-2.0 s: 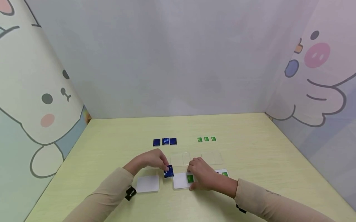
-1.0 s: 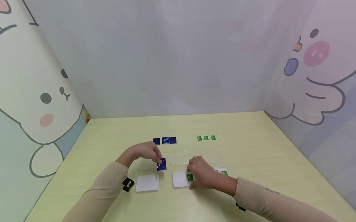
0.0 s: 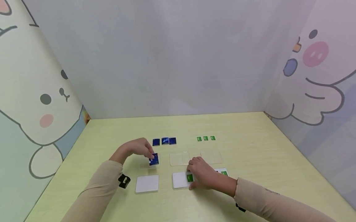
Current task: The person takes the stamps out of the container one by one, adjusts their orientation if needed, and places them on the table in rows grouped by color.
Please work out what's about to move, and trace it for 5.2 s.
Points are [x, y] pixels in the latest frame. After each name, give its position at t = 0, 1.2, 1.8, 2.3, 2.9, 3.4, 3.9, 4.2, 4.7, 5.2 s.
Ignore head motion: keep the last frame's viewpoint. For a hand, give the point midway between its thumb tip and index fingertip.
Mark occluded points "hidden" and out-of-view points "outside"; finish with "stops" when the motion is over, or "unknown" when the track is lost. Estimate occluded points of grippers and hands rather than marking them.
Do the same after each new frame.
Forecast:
dark blue stamp: [154, 159] [152, 155] [150, 152] [148, 151] [146, 150] [146, 149] [145, 150] [144, 149] [145, 146] [145, 144]
left hand: [152, 160] [150, 155] [149, 152] [147, 152] [145, 150] [145, 149] [143, 150] [142, 150] [143, 146] [143, 144]

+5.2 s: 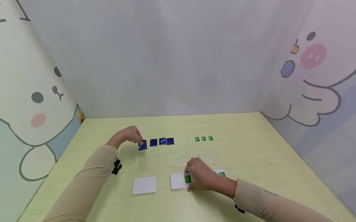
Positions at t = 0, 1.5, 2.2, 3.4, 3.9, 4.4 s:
left hand: [141, 145] [142, 144] [142, 143] [142, 142] [144, 141] [150, 143]

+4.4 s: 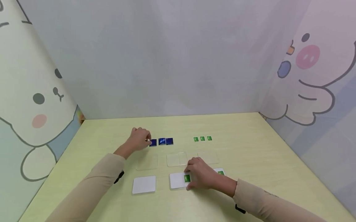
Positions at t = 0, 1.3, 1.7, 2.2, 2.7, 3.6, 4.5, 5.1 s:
left hand: [149, 143] [170, 163] [171, 165] [172, 167] [177, 170] [182, 178] [185, 181] [185, 180]

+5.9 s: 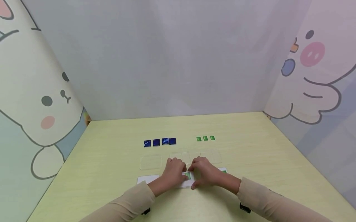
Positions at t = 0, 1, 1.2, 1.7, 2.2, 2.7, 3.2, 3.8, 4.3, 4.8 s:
small green stamp: [187, 176] [185, 174] [184, 174] [184, 175] [185, 176] [184, 174] [182, 173] [181, 171] [181, 168] [181, 166]
left hand: [188, 178] [186, 178] [185, 178] [184, 176] [184, 177] [183, 175] [183, 173] [181, 172] [181, 169] [180, 167]

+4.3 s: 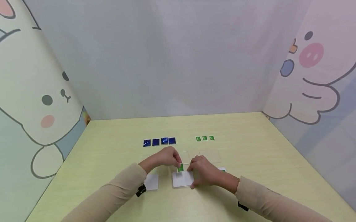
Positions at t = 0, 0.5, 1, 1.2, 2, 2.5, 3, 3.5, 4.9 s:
small green stamp: [180, 168] [180, 166] [180, 165] [179, 165] [180, 162] [181, 161] [184, 156] [185, 152] [188, 146]
left hand: [180, 169] [180, 167] [180, 166] [179, 166] [180, 162] [181, 161] [184, 156] [185, 151] [189, 146]

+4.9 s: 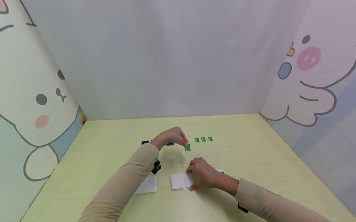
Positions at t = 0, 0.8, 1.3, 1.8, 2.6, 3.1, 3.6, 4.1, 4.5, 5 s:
small green stamp: [187, 147] [187, 143] [188, 140] [188, 139] [189, 141] stops
left hand: [188, 147] [187, 143] [188, 140] [187, 138] [189, 140] [189, 141] [188, 140] stops

